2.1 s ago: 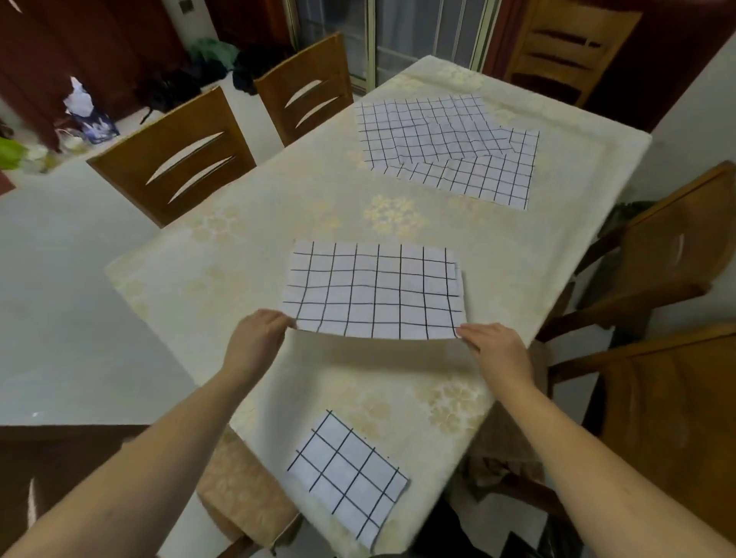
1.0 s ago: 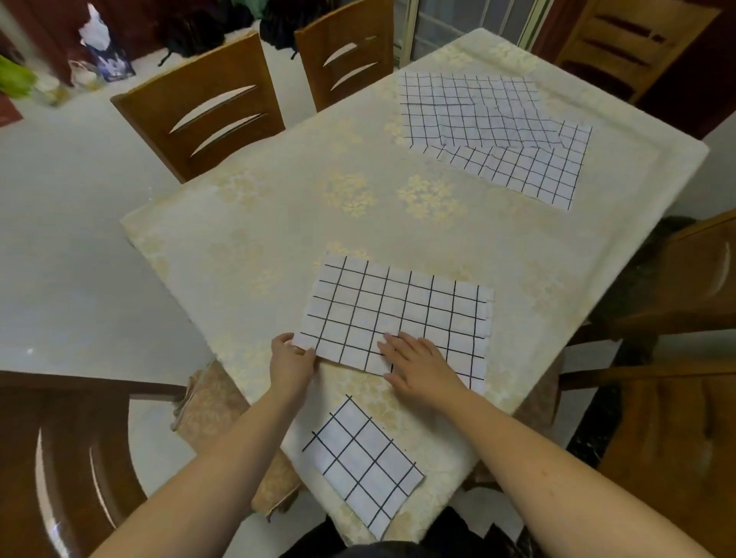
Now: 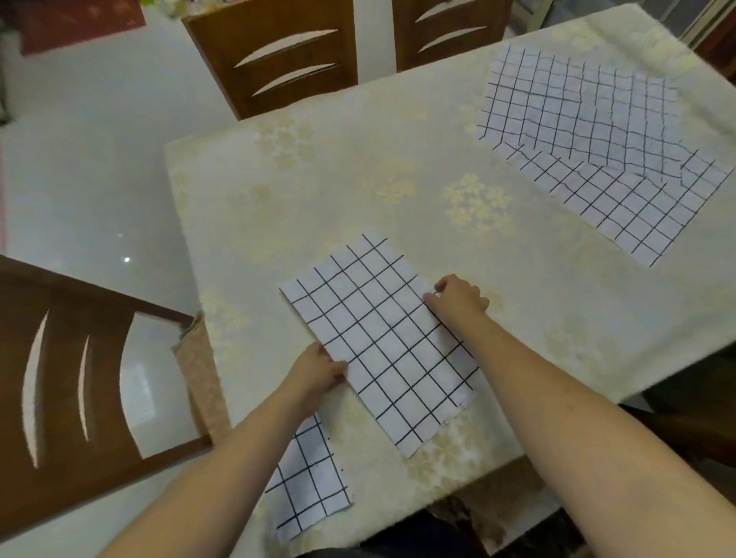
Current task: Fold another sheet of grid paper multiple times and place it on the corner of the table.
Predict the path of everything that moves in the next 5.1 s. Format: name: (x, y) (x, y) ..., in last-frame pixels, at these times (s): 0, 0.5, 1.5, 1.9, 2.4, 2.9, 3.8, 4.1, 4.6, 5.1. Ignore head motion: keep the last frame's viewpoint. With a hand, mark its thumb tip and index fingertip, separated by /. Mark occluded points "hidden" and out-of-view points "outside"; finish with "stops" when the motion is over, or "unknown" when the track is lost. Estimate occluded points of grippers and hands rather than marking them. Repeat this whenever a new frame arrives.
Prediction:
white grid-patterned sheet: (383, 338) (387, 336) (406, 320) (454, 272) (405, 354) (401, 359) (401, 363) (404, 359) (411, 360) (412, 362)
left hand: (345, 366)/(341, 352) (324, 341)/(321, 339) (335, 261)/(332, 248) (359, 223)/(365, 210) (332, 347)/(330, 337) (328, 350)/(327, 345) (341, 347)/(335, 330) (359, 330)/(365, 296) (374, 339)/(380, 305) (369, 337)/(377, 305)
right hand: (425, 293)/(437, 287) (425, 300)/(437, 292) (488, 284)/(490, 287) (549, 298)/(553, 295) (451, 423)/(441, 428) (434, 433)/(437, 440) (458, 415)/(457, 428) (410, 381)/(424, 360) (380, 375)/(401, 340) (375, 376)/(395, 340)

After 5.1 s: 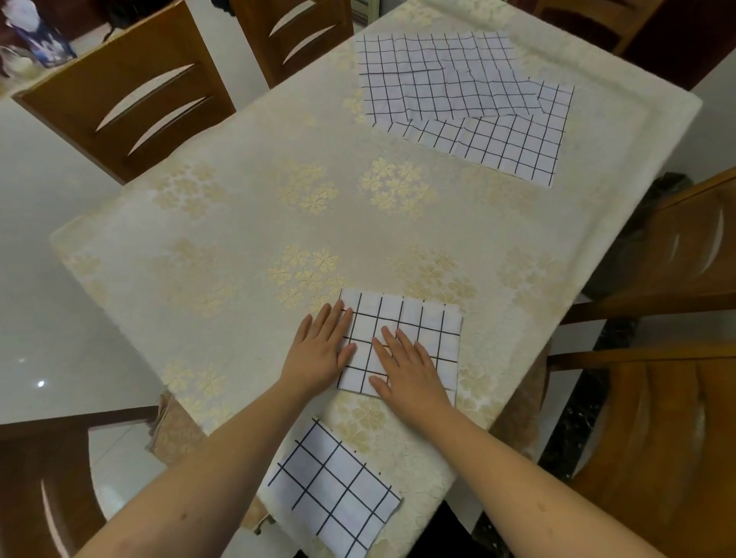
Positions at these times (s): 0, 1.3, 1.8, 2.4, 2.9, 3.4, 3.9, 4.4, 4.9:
white grid-patterned sheet: (399, 346) (393, 347) (393, 350) (396, 352) (419, 350) (430, 373) (426, 350) (419, 341) (421, 353)
left hand: (352, 342)/(345, 309) (319, 358)/(300, 355) (320, 371)/(317, 376) (318, 370)/(317, 376) (339, 364)/(338, 375) (373, 366)/(376, 377) (371, 323)/(374, 330) (364, 358)/(366, 364) (368, 362)/(361, 370)
right hand: (373, 373)/(376, 333) (420, 369)/(420, 350) (404, 302)/(409, 286) (398, 312)/(409, 303) (438, 320)/(448, 312) (457, 360)/(459, 367) (478, 328)/(479, 329) (462, 365)/(463, 367) (457, 379)/(462, 391)

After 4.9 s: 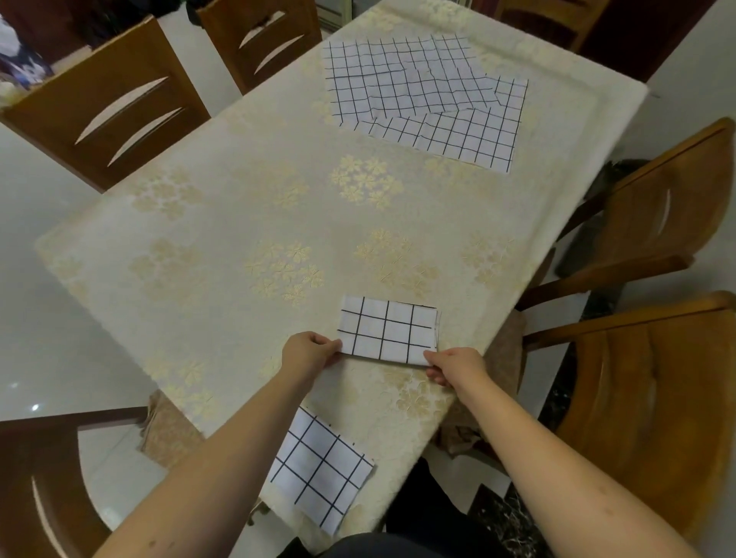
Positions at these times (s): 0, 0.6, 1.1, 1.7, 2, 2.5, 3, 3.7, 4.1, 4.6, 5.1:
white grid-patterned sheet: (389, 330) (389, 336) (385, 341) (384, 343) (382, 339) (365, 357) (366, 403) (322, 474) (309, 468) stops
left hand: (339, 342)/(333, 349) (343, 338)/(341, 345) (335, 348)/(334, 343) (338, 348)/(335, 347) (333, 343)/(332, 346) (308, 359)/(309, 350) (307, 389)/(314, 390) (263, 446)/(263, 450) (260, 432)/(260, 436) (262, 437)/(261, 438) (259, 422)/(258, 422)
right hand: (424, 353)/(429, 364) (425, 368)/(433, 360) (423, 370)/(434, 361) (423, 366)/(434, 360) (416, 362)/(426, 350) (397, 384)/(397, 374) (402, 438)/(403, 449) (353, 524)/(357, 527) (335, 511)/(338, 528) (341, 514)/(342, 534) (348, 504)/(353, 519)

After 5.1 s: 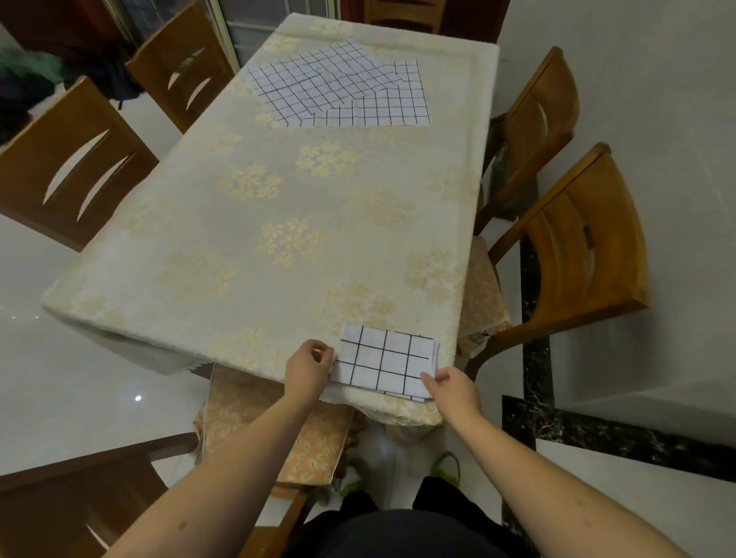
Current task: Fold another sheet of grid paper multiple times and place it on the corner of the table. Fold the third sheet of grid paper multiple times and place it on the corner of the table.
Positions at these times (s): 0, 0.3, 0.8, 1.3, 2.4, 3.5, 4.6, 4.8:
left hand: (330, 347)/(327, 351) (360, 348)/(358, 328) (370, 360)/(371, 335) (361, 368)/(350, 332) (367, 431)/(341, 388) outside outside outside
right hand: (425, 372)/(433, 382) (419, 361)/(422, 348) (376, 362)/(387, 339) (400, 371)/(420, 353) (403, 439)/(409, 416) outside outside outside

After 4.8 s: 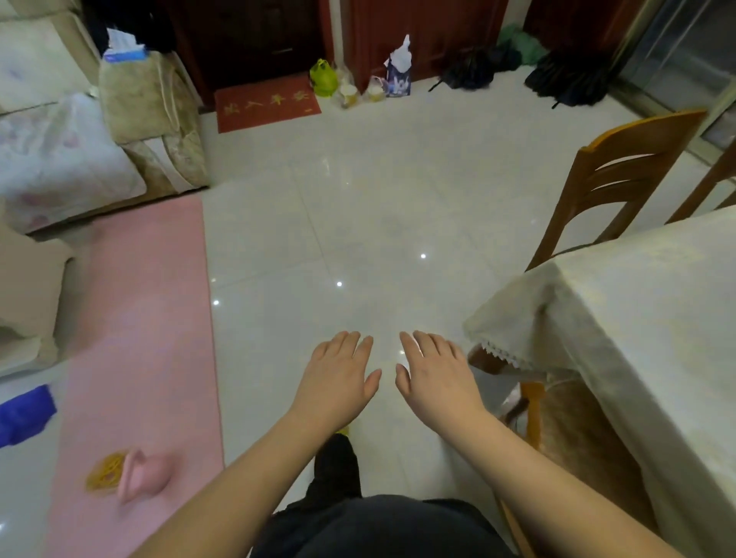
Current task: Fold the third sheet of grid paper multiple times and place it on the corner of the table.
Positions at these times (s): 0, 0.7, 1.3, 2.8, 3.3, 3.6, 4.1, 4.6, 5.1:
left hand: (379, 367)/(363, 342) (371, 221)/(373, 199) (442, 142)/(444, 129) (566, 50)/(564, 59) (619, 40)/(620, 50) (645, 26)/(655, 33) (721, 37)/(731, 52) outside outside
right hand: (402, 367)/(410, 345) (384, 230)/(397, 218) (462, 140)/(473, 133) (573, 58)/(574, 74) (619, 45)/(621, 63) (647, 33)/(657, 41) (718, 46)/(719, 66) outside outside

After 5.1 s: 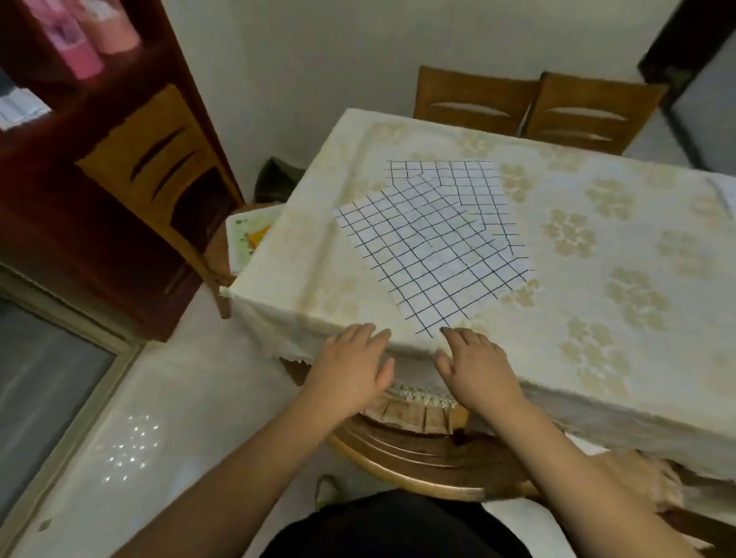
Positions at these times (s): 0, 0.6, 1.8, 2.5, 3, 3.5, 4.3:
white grid-patterned sheet: (431, 250) (431, 250) (422, 252) (423, 257) (449, 276) stops
left hand: (390, 358)/(387, 328) (416, 301)/(415, 284) (389, 263)/(382, 258) (379, 262)/(379, 261) (391, 270)/(390, 263) (398, 270)/(401, 262) (396, 275)/(393, 268)
right hand: (440, 350)/(443, 325) (456, 317)/(459, 303) (442, 241)/(432, 231) (440, 244)/(438, 243) (471, 273)/(470, 267) (481, 290)/(486, 286) (511, 280)/(513, 291)

